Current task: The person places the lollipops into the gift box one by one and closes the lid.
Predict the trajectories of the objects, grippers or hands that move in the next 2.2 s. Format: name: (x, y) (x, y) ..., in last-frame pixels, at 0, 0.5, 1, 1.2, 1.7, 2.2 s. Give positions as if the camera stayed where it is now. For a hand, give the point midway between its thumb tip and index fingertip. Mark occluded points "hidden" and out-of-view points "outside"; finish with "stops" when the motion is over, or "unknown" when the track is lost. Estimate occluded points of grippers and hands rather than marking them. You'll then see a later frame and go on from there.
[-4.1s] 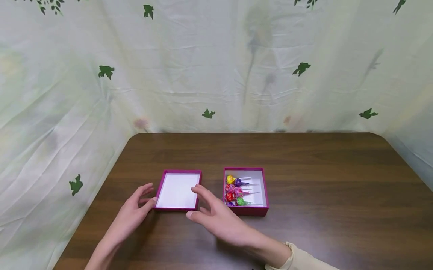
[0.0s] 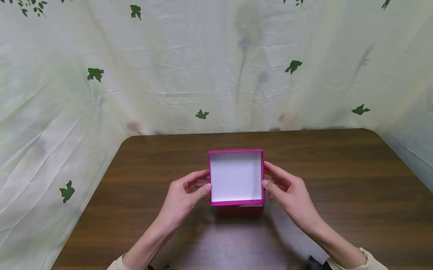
magenta square box lid with white interior: (237, 178) (244, 170) (241, 176) (240, 176) (242, 180) hidden
left hand: (207, 180) (209, 173) (211, 172) (211, 175) (214, 179) unknown

